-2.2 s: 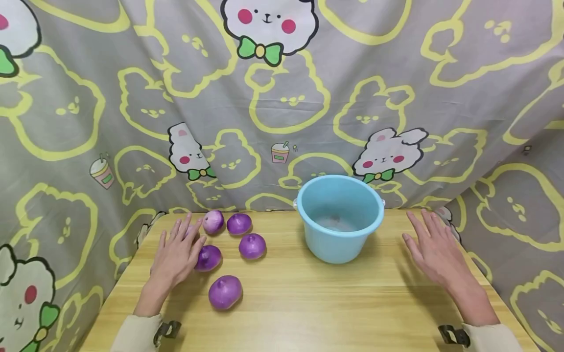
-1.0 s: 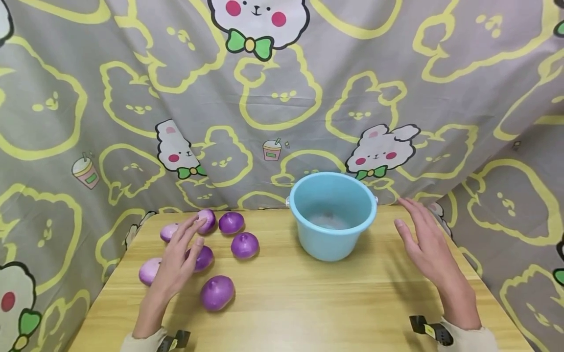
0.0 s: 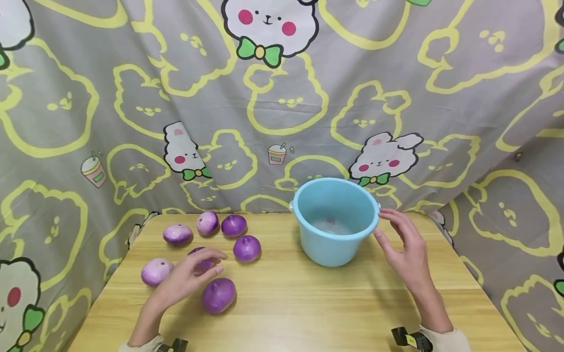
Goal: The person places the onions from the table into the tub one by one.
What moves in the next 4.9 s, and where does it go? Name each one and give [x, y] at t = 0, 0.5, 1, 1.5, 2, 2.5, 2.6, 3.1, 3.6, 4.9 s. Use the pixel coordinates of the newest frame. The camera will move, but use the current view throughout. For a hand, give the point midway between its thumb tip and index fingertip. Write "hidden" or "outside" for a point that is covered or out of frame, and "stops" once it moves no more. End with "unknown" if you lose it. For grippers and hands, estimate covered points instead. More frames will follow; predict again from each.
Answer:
purple onion: [219, 295] [219, 295] [220, 294] [221, 292] [225, 289] [229, 278] [229, 276] [233, 270] [235, 254] [236, 220]
left hand: [223, 264] [229, 280] [227, 298] [227, 296] [231, 293] [236, 283] [236, 280] [240, 273] [241, 256] [239, 221]
right hand: [380, 226] [366, 231] [362, 234] [361, 238] [361, 239] [360, 238] stops

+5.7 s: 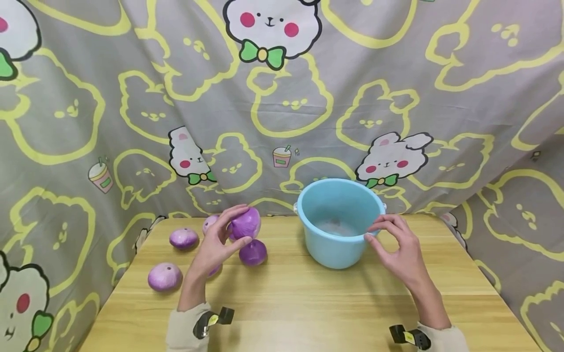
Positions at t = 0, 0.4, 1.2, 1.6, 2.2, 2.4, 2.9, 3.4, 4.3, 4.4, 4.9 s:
purple onion: [245, 224] [249, 223] [254, 218] [259, 218] [270, 213] [274, 212] [281, 211] [291, 211] [304, 207] [306, 206] [313, 207]
left hand: [248, 226] [251, 226] [256, 220] [260, 220] [271, 215] [275, 214] [284, 212] [295, 213] [308, 209] [310, 208] [317, 210]

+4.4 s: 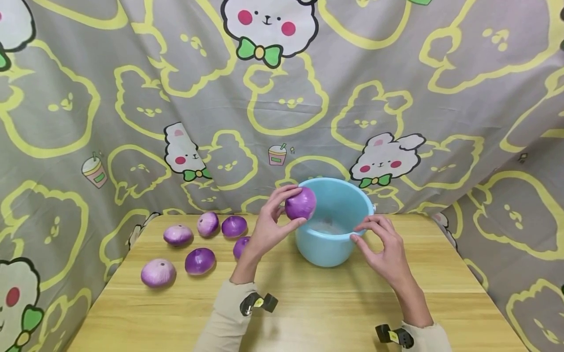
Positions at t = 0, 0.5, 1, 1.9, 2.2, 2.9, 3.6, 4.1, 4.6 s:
purple onion: [300, 203] [308, 204] [312, 206] [316, 210] [316, 212] [322, 219] [329, 225] stops
left hand: [304, 206] [311, 207] [317, 209] [320, 211] [322, 213] [321, 218] [312, 219] [300, 225] [290, 228]

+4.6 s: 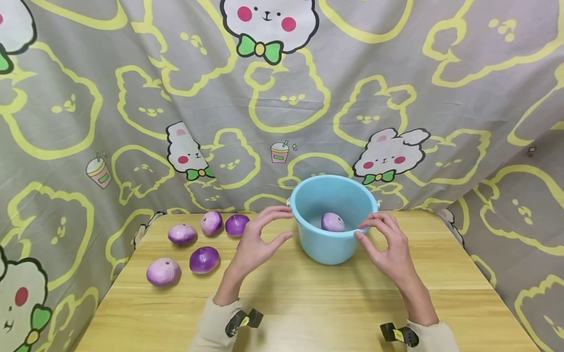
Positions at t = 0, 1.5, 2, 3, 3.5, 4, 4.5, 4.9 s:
left hand: [292, 226] [270, 227] [267, 229] [266, 233] [263, 237] [260, 241] [261, 244] [262, 247]

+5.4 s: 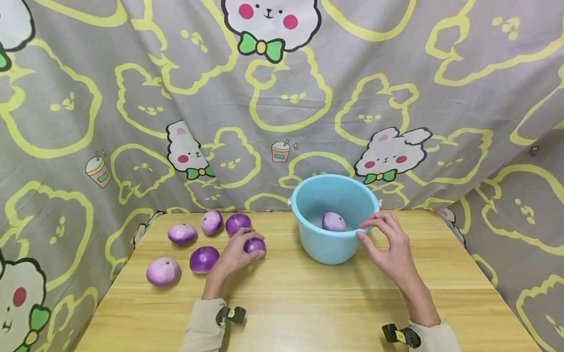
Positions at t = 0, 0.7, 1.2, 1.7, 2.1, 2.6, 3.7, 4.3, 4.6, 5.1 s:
purple onion: [254, 247] [253, 247] [253, 246] [253, 245] [253, 241] [253, 238] [254, 234] [256, 232] stops
left hand: [262, 248] [262, 248] [261, 246] [261, 245] [262, 242] [262, 239] [264, 235] [265, 233] [265, 231] [268, 230]

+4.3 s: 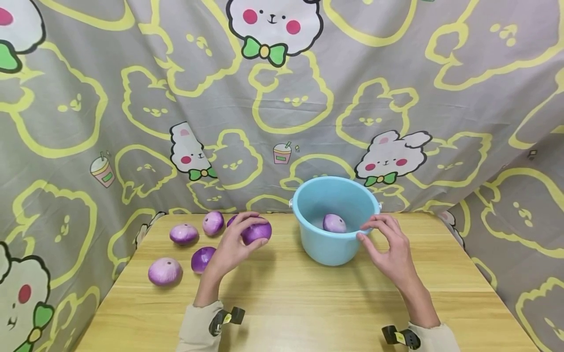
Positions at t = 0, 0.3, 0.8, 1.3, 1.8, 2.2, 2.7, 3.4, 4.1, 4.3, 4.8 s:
purple onion: [257, 232] [257, 231] [260, 229] [264, 225] [268, 220] [273, 218] [278, 216] [287, 211] [302, 206] [307, 206] [315, 208]
left hand: [266, 233] [267, 232] [270, 230] [274, 226] [279, 222] [284, 220] [288, 217] [298, 213] [314, 209] [318, 209] [328, 211]

